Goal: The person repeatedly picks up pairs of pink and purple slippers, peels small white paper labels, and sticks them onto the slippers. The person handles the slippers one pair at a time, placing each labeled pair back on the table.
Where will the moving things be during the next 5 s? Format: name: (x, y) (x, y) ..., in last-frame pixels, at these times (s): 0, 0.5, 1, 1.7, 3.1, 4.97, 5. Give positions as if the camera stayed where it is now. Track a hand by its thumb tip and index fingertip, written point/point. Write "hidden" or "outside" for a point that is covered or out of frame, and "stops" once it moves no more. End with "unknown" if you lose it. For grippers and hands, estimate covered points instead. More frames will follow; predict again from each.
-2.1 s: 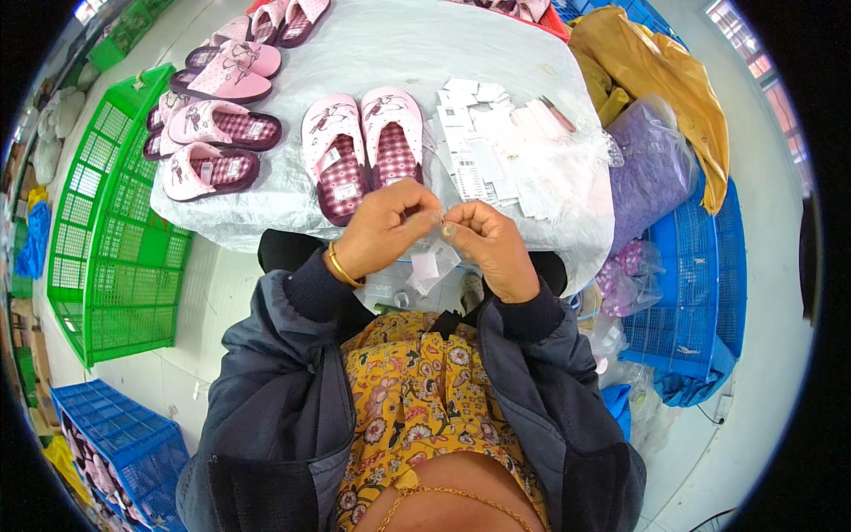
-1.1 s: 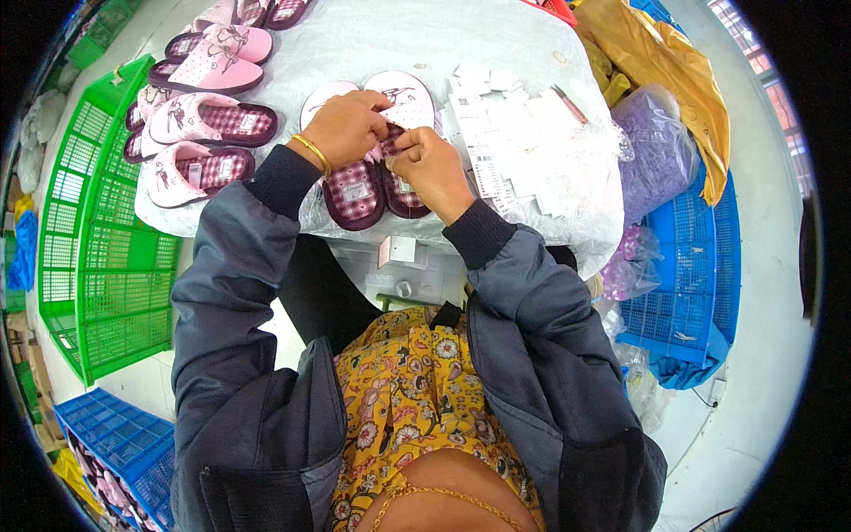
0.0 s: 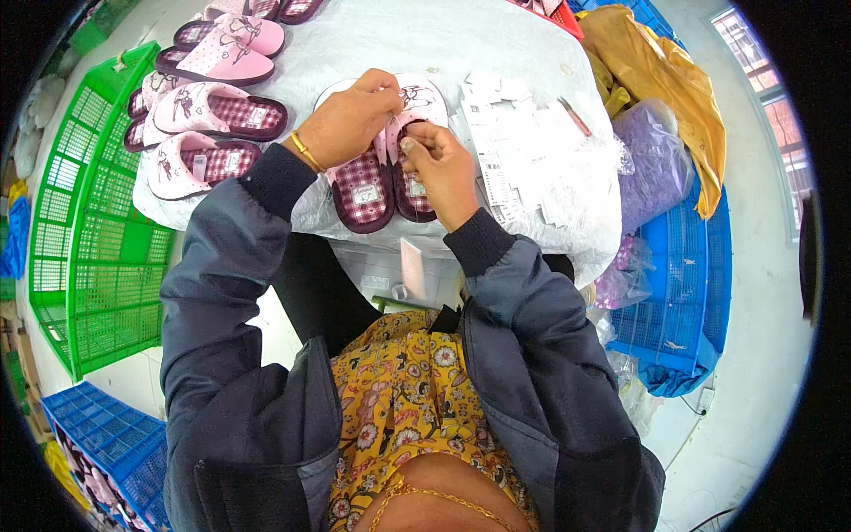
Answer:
bunch of pink and white paper tags on a string: (412, 270) (405, 248) (402, 249) (404, 250) (406, 231) (415, 206) (416, 205)
left hand: (390, 116)/(396, 108) (352, 142)/(368, 136) (362, 154)/(378, 139) (366, 151)/(376, 139) (357, 122)/(354, 116) (398, 156)/(401, 142) (398, 157)/(401, 144)
right hand: (407, 143)/(410, 135) (396, 157)/(400, 145) (393, 170)/(397, 151) (391, 161)/(393, 144) (424, 209)/(423, 204) (413, 160)/(408, 153) (412, 160)/(408, 153)

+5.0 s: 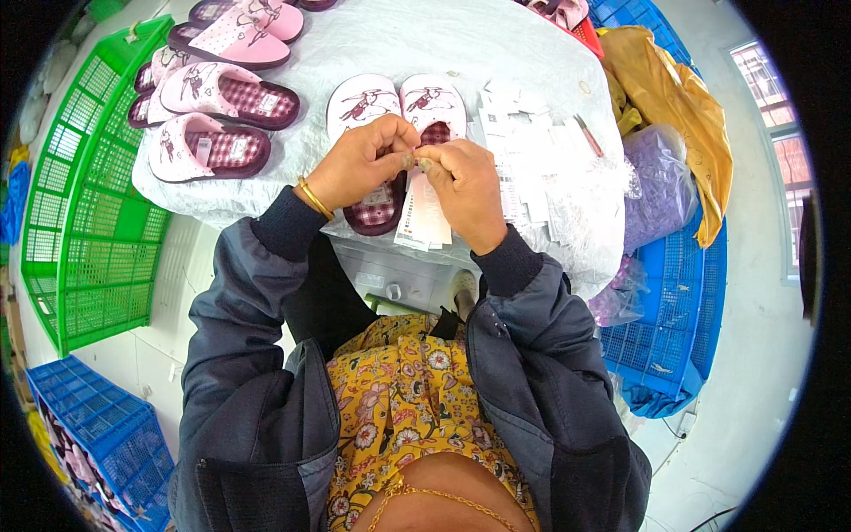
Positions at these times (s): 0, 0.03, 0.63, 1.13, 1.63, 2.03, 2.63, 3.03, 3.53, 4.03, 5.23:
pair of pink slippers with plaid insoles: (395, 140) (395, 140) (395, 140) (395, 140) (400, 137) outside hidden hidden hidden hidden hidden
bunch of pink and white paper tags on a string: (424, 213) (425, 211) (425, 212) (425, 205) (400, 189) outside hidden hidden hidden hidden hidden
pair of pink slippers with plaid insoles: (219, 122) (219, 122) (219, 122) (219, 122) (219, 122) (219, 122) (221, 122) (220, 124) (365, 139) (402, 134) (397, 134)
left hand: (412, 160)/(417, 146) (411, 161)/(416, 147) (405, 164)/(413, 155) (346, 136)/(345, 125) (313, 148)/(313, 143) (321, 157)/(321, 151) (217, 133)/(226, 95) (198, 115)/(211, 97) (355, 114)/(362, 109) (427, 161)/(452, 153) (458, 229)/(474, 213)
right hand: (427, 165)/(423, 157) (426, 166)/(423, 158) (416, 173)/(420, 170) (404, 157)/(421, 148) (406, 137)/(408, 108) outside (428, 131)/(427, 125) (479, 175)/(475, 165) (527, 229)/(527, 218) (516, 208)/(529, 192) (543, 110)/(549, 115)

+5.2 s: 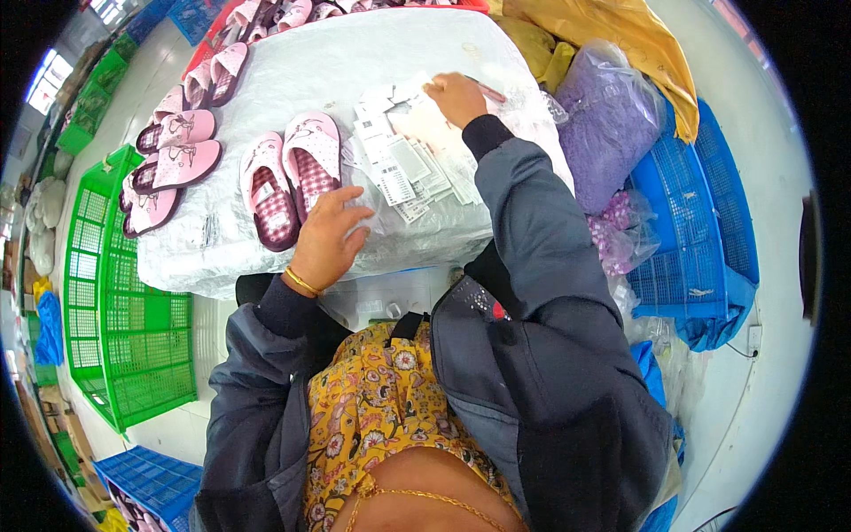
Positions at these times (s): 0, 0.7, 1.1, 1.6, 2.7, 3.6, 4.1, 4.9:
pale pink paper tag: hidden (424, 148) (496, 163) (495, 172) (516, 192) (510, 222) (488, 242) (462, 282)
left hand: (361, 232)/(365, 213) (395, 128)/(397, 138) (480, 140)/(481, 147) (477, 146)/(478, 152) (508, 169)/(503, 173) (495, 225)/(496, 216) (488, 231)/(494, 232) (399, 208)/(391, 187)
right hand: (422, 91)/(436, 91) (485, 215)/(490, 196) (478, 211)/(474, 206) (461, 280)/(465, 266) (452, 336)/(442, 325) (510, 234)/(513, 220) (503, 243)/(503, 238) (462, 260)/(464, 247)

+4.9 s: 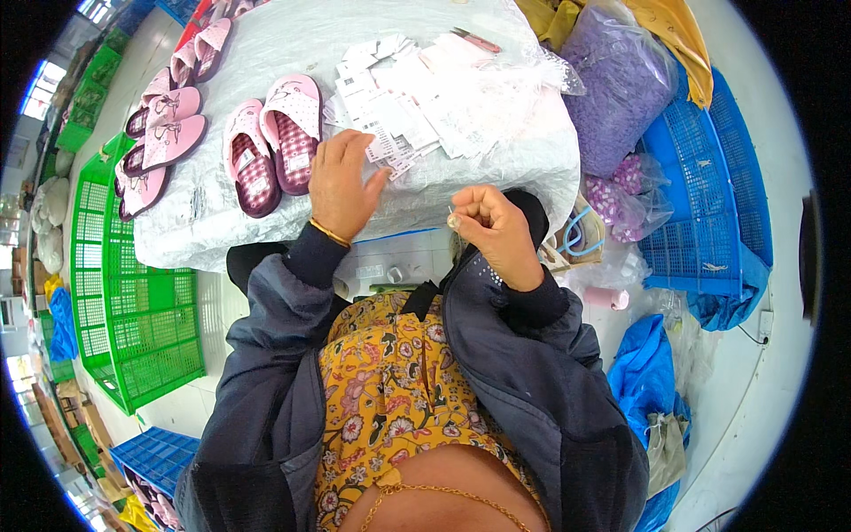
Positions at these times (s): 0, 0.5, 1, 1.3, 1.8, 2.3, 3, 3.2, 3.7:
pale pink paper tag: (453, 243) (444, 247) hidden hidden hidden hidden hidden (415, 269) (389, 275)
long white barcode label: (367, 126) (361, 141) (369, 209) (356, 222) (356, 253) (364, 247) (373, 223) (383, 232) (378, 275)
left hand: (383, 165)/(373, 143) (355, 186)/(363, 173) (366, 241)/(353, 209) (366, 229)/(368, 224) (376, 237)/(371, 232) (375, 224)/(372, 222) (376, 228)/(370, 224) (380, 233)/(376, 229) (377, 233)/(376, 231)
right hand: (452, 219)/(455, 205) (443, 214)/(442, 205) (390, 202)/(391, 202) (389, 218)/(390, 206) (385, 229)/(382, 218) (395, 217)/(394, 206) (394, 229)/(394, 211) (396, 229)/(396, 217) (393, 245)/(398, 240)

